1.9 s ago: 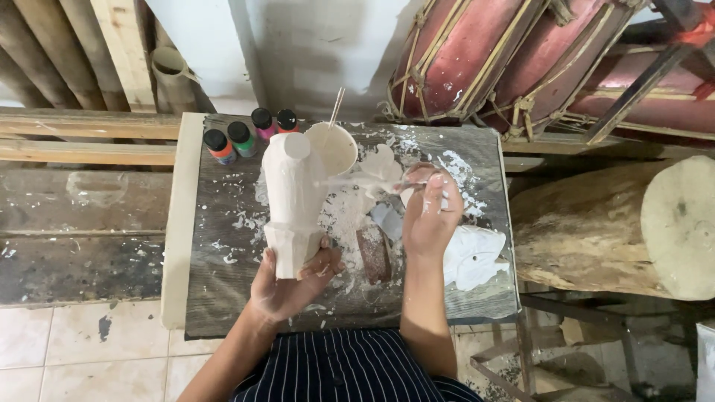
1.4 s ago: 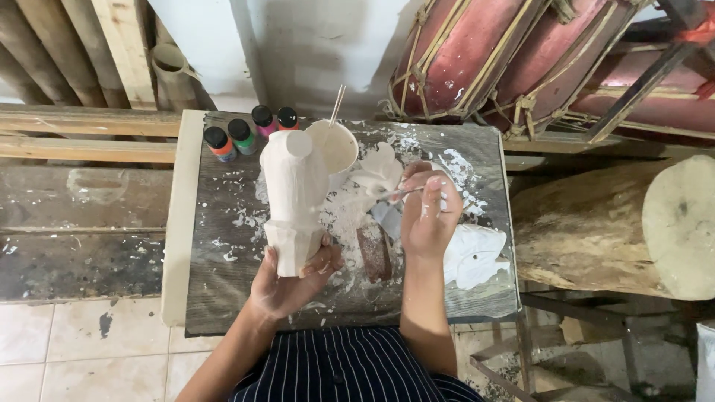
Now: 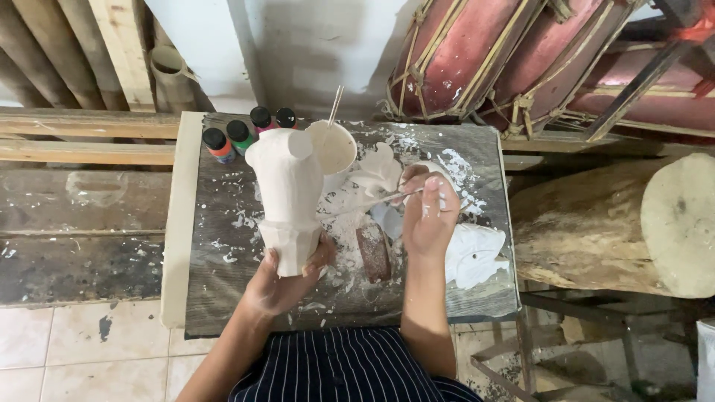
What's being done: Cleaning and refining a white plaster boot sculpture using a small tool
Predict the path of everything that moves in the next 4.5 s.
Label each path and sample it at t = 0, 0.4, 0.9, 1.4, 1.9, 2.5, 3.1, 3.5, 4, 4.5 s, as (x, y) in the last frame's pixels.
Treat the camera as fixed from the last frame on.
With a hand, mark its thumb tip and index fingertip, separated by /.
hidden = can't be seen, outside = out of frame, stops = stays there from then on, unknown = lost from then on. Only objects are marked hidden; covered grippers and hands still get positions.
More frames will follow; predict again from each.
white carved torso-shaped sculpture: (287, 199) (278, 190) (273, 191) (283, 188) (296, 190) (297, 190) (295, 190) (297, 190) (298, 193) (304, 193)
thin white-coated paintbrush: (385, 200) (366, 145) (328, 155) (374, 162) (374, 197) (375, 198) (369, 206) (374, 202) (372, 195) (370, 213)
left hand: (267, 247)/(319, 226) (307, 248)/(303, 231) (298, 236)/(256, 223) (309, 237)/(268, 228) (318, 240)/(279, 234) (315, 240)/(276, 232) (316, 243)/(270, 226) (315, 243)/(272, 229) (316, 247)/(284, 240) (314, 247)/(292, 238)
right hand: (440, 176)/(410, 185) (391, 138)/(379, 141) (331, 161)/(328, 161) (410, 161)/(393, 164) (434, 214)/(406, 210) (427, 219)/(401, 211) (424, 224)/(397, 215) (427, 226)/(400, 216) (437, 221)/(407, 214) (444, 215)/(412, 212)

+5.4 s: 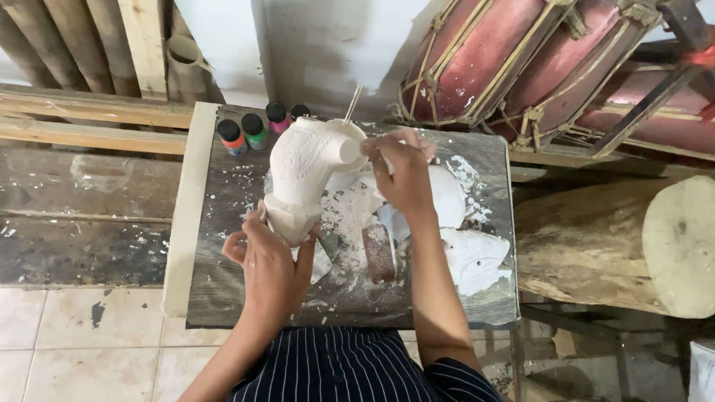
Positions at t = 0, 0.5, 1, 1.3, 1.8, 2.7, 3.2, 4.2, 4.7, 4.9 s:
white carved torso-shaped sculpture: (301, 179) (301, 174) (313, 175) (318, 176) (312, 177) (310, 178) (312, 179) (304, 178) stops
thin white-coated paintbrush: (370, 150) (391, 168) (414, 188) (398, 188) (378, 210) (381, 206) (362, 230) (402, 197) hidden hidden
left hand: (315, 232)/(267, 217) (313, 227)/(265, 209) (324, 228)/(278, 208) (328, 232)/(283, 212) (323, 234)/(281, 217) (318, 232)/(273, 211) (317, 231)/(273, 209) (318, 230)/(274, 206) (322, 238)/(300, 199) (306, 234)/(295, 195)
right hand: (373, 150)/(364, 155) (355, 162)/(351, 155) (476, 204)/(450, 200) (453, 230)/(430, 217) (420, 253)/(401, 235) (422, 250)/(405, 234) (417, 254)/(395, 240) (477, 228)/(444, 217) (359, 147)/(359, 154) (351, 153)/(354, 159)

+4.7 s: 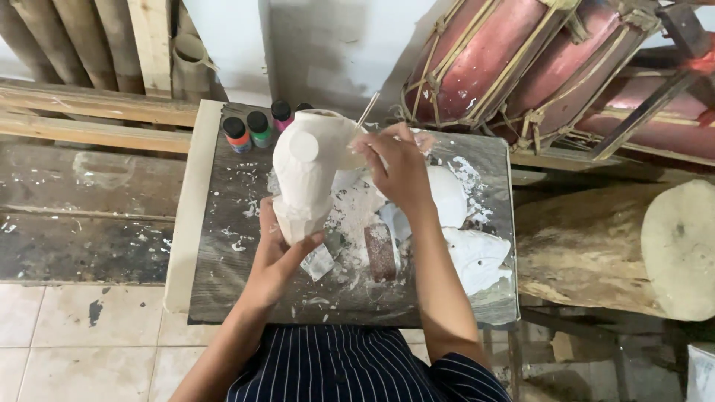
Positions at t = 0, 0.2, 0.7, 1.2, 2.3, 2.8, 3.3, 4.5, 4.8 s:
white carved torso-shaped sculpture: (305, 176) (306, 174) (315, 184) (334, 186) (314, 178) (314, 175) (313, 174) (313, 176) (304, 171)
thin white-coated paintbrush: hidden hidden hidden (445, 188) (399, 197) (394, 203) (389, 206) (417, 194) (423, 182)
left hand: (326, 234)/(304, 196) (310, 230)/(299, 191) (330, 249)/(309, 194) (344, 237)/(304, 215) (328, 228)/(280, 216) (329, 226)/(275, 212) (328, 226)/(272, 211) (321, 223)/(273, 224) (315, 221)/(264, 218)
right hand: (363, 145)/(362, 152) (353, 151)/(357, 158) (372, 141)/(364, 138) (499, 226)/(480, 214) (452, 220)/(427, 214) (452, 221)/(424, 217) (453, 216)/(424, 213) (470, 231)/(444, 214) (482, 218)/(452, 206)

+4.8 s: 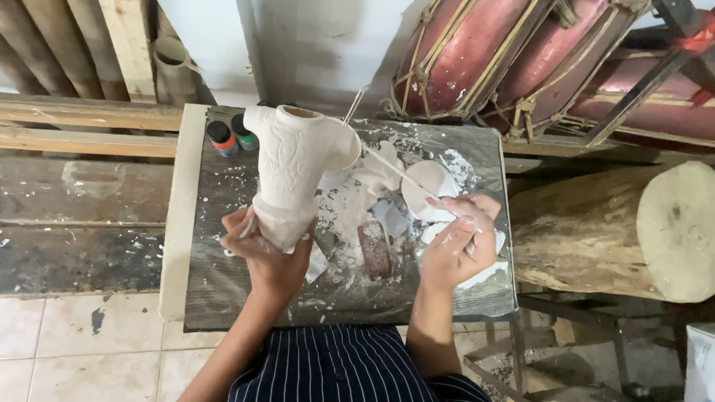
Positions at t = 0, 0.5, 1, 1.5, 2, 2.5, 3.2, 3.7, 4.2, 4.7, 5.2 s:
white carved torso-shaped sculpture: (290, 174) (283, 181) (289, 188) (305, 194) (304, 196) (306, 197) (309, 201) stops
thin white-coated paintbrush: (410, 181) (348, 149) (336, 141) (417, 187) (407, 190) (406, 191) (381, 214) (376, 212) (382, 213) (396, 214) (407, 205)
left hand: (305, 224)/(252, 224) (288, 225)/(241, 230) (293, 226)/(252, 231) (300, 228)/(263, 238) (306, 232)/(264, 241) (309, 231)/(264, 239) (311, 229)/(268, 248) (306, 233)/(269, 250) (303, 231)/(266, 243) (312, 229)/(269, 246) (310, 235)/(270, 253)
right hand: (471, 216)/(441, 204) (346, 151)/(341, 146) (352, 138)/(339, 135) (497, 204)/(472, 200) (482, 206)/(457, 204) (474, 216)/(448, 210) (445, 252)/(422, 237) (433, 250)/(408, 236) (438, 248)/(416, 232) (460, 258)/(436, 240) (467, 249)/(442, 233)

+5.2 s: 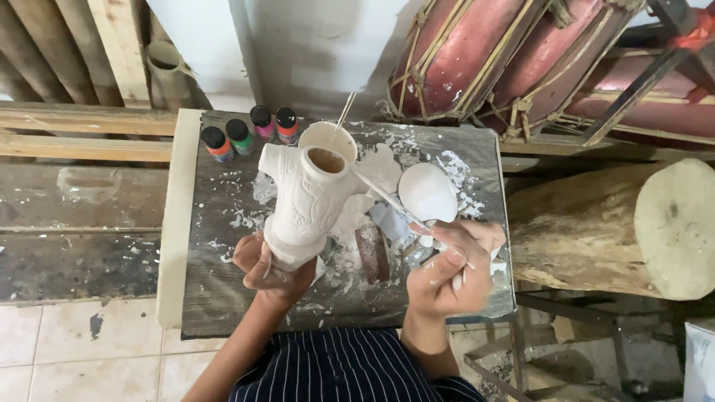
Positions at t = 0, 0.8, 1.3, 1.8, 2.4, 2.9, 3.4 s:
white carved torso-shaped sculpture: (306, 205) (311, 207) (313, 207) (308, 206) (298, 204) (297, 202) (266, 186)
thin white-coated paintbrush: (402, 209) (383, 231) (372, 220) (365, 219) (361, 235) (366, 230) (369, 167)
left hand: (306, 238)/(266, 258) (310, 247)/(276, 256) (310, 246)/(279, 257) (309, 247)/(275, 256) (301, 240)/(262, 253) (303, 239)/(261, 253) (285, 230)/(222, 242)
right hand: (463, 254)/(437, 236) (441, 276)/(423, 253) (435, 276)/(418, 253) (420, 268)/(408, 248) (417, 280)/(394, 263) (425, 275)/(402, 261) (391, 175)/(385, 163)

